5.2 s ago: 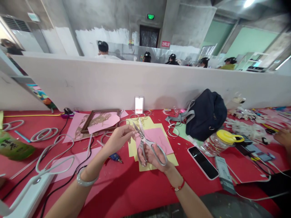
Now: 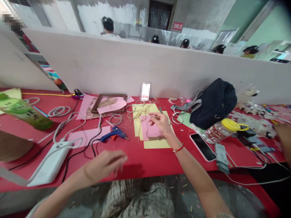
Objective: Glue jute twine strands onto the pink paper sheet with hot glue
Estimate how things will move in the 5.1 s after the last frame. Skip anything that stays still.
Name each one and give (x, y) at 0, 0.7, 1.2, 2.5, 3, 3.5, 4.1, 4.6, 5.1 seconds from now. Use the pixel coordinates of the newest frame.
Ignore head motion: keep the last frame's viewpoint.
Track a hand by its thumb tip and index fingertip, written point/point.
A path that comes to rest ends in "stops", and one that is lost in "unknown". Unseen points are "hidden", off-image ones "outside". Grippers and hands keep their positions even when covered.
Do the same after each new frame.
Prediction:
grey-handled scissors: (161, 111) (161, 111) (161, 111) (161, 111) (161, 111) (161, 111) (162, 115) (155, 114) (146, 109)
blue hot glue gun: (115, 134) (110, 130) (126, 135) (187, 133) (181, 117) (182, 117) (176, 118) (172, 122) (173, 121)
tangled bundle of jute twine: (140, 111) (140, 111) (140, 111) (140, 111) (140, 111) (133, 109) (128, 109) stops
short jute twine strand: (148, 117) hidden hidden (147, 131) (153, 131) hidden hidden hidden hidden
left hand: (129, 148)/(129, 152) (135, 106)/(134, 109) (138, 104)/(137, 106) (145, 133)/(147, 127) (147, 128)/(152, 129) (145, 114)/(145, 116) (155, 122)/(156, 124) (146, 113)/(146, 115) unknown
right hand: (148, 116)/(149, 117) (106, 131)/(110, 129) (109, 137)/(116, 134) (182, 136)/(181, 139) (177, 120)/(175, 120) (177, 122)/(176, 121) (172, 124)/(170, 122) (168, 127)/(167, 125) (169, 127)/(167, 125)

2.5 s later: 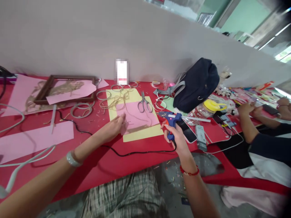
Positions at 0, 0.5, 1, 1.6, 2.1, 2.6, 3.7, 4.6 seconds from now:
grey-handled scissors: (144, 102) (144, 102) (144, 102) (144, 102) (136, 101) (125, 96) stops
blue hot glue gun: (171, 119) (164, 101) (166, 101) (161, 103) (156, 108) (158, 107) (151, 117) (150, 117)
tangled bundle of jute twine: (115, 100) (115, 100) (104, 95) (98, 97) stops
short jute twine strand: (126, 122) (134, 121) hidden hidden hidden hidden (122, 109) (122, 109)
left hand: (124, 124)/(126, 117) (125, 118)/(132, 119) (122, 101)/(123, 104) (136, 110)/(137, 112) (124, 100)/(125, 103) unknown
right hand: (165, 123)/(164, 127) (160, 106)/(158, 105) (160, 108)/(159, 107) (154, 111)/(152, 109) (150, 114)/(149, 113) (151, 115)/(149, 113) (150, 122)/(155, 129) (149, 123)/(155, 129)

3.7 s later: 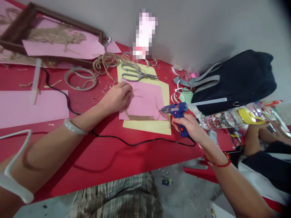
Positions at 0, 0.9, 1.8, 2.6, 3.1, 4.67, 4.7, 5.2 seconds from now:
blue hot glue gun: (177, 112) (175, 113) (176, 115) (176, 117) (176, 119) (198, 137) (196, 137) (177, 132)
short jute twine strand: (135, 90) (136, 90) (136, 90) (136, 90) (136, 90) (136, 90) (136, 90) (159, 105)
left hand: (131, 93)/(132, 93) (131, 93)/(132, 93) (132, 93)/(133, 93) (131, 93)/(134, 94) (132, 93)/(133, 94) (131, 94)/(133, 93) (131, 94)/(134, 93) (159, 107)/(154, 103)
right hand: (172, 118)/(177, 127) (171, 120)/(177, 128) (172, 122)/(178, 131) (172, 124)/(178, 134) (172, 125)/(179, 136) (185, 142)/(183, 142) (182, 141)/(183, 142) (176, 135)/(179, 133)

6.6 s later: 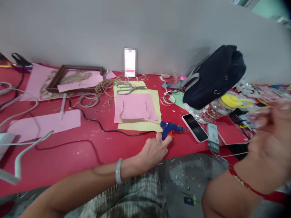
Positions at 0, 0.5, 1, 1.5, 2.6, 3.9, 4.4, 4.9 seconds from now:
blue hot glue gun: (169, 128) (95, 101) (99, 108) stops
short jute twine strand: (168, 104) (180, 100) (151, 107) (148, 114) stops
left hand: (163, 145)/(167, 140) (98, 117)/(95, 114) (105, 117)/(100, 113) (151, 131)/(144, 115) (150, 134)/(148, 118) (152, 131)/(148, 117) (152, 131)/(149, 119) (154, 131)/(150, 117)

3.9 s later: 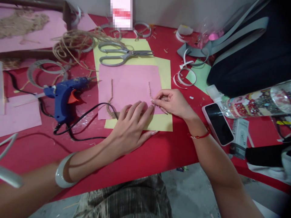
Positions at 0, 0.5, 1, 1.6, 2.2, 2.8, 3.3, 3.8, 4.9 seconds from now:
blue hot glue gun: (65, 93) (65, 93) (65, 93) (65, 93) (65, 93) (66, 90) (42, 74) (147, 105) (172, 99)
left hand: (157, 132)/(152, 107) (158, 133)/(153, 111) (160, 132)/(155, 108) (161, 132)/(155, 107) (161, 126)/(153, 104) (74, 89)/(47, 80) (46, 97)/(11, 75) (135, 132)/(137, 135) (150, 131)/(151, 114)
right hand: (147, 102)/(155, 104) (149, 100)/(155, 101) (147, 99)/(153, 97) (146, 96)/(152, 99) (149, 96)/(147, 96) (166, 79)/(163, 78) (133, 146)/(130, 136) (150, 157)/(143, 126) (164, 105)/(159, 105)

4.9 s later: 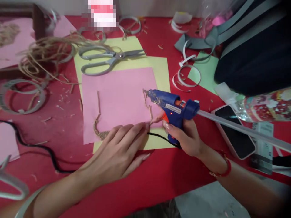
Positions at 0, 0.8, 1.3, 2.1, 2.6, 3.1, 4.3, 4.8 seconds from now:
blue hot glue gun: (173, 109) (178, 107) (173, 109) (183, 99) (191, 99) (185, 108) hidden hidden
short jute twine strand: (151, 113) (151, 113) (151, 113) (151, 113) (151, 113) (150, 122) (147, 124) (148, 125)
left hand: (149, 153)/(149, 129) (146, 151)/(151, 130) (145, 150)/(150, 129) (157, 146)/(155, 116) (143, 111)/(153, 101) (144, 119)/(149, 115) (140, 125)/(143, 124) (140, 125)/(143, 124)
right hand: (163, 121)/(157, 119) (164, 120)/(158, 122) (161, 122)/(156, 120) (171, 111)/(168, 117) (182, 112)/(174, 113) (178, 119)/(175, 126) unknown

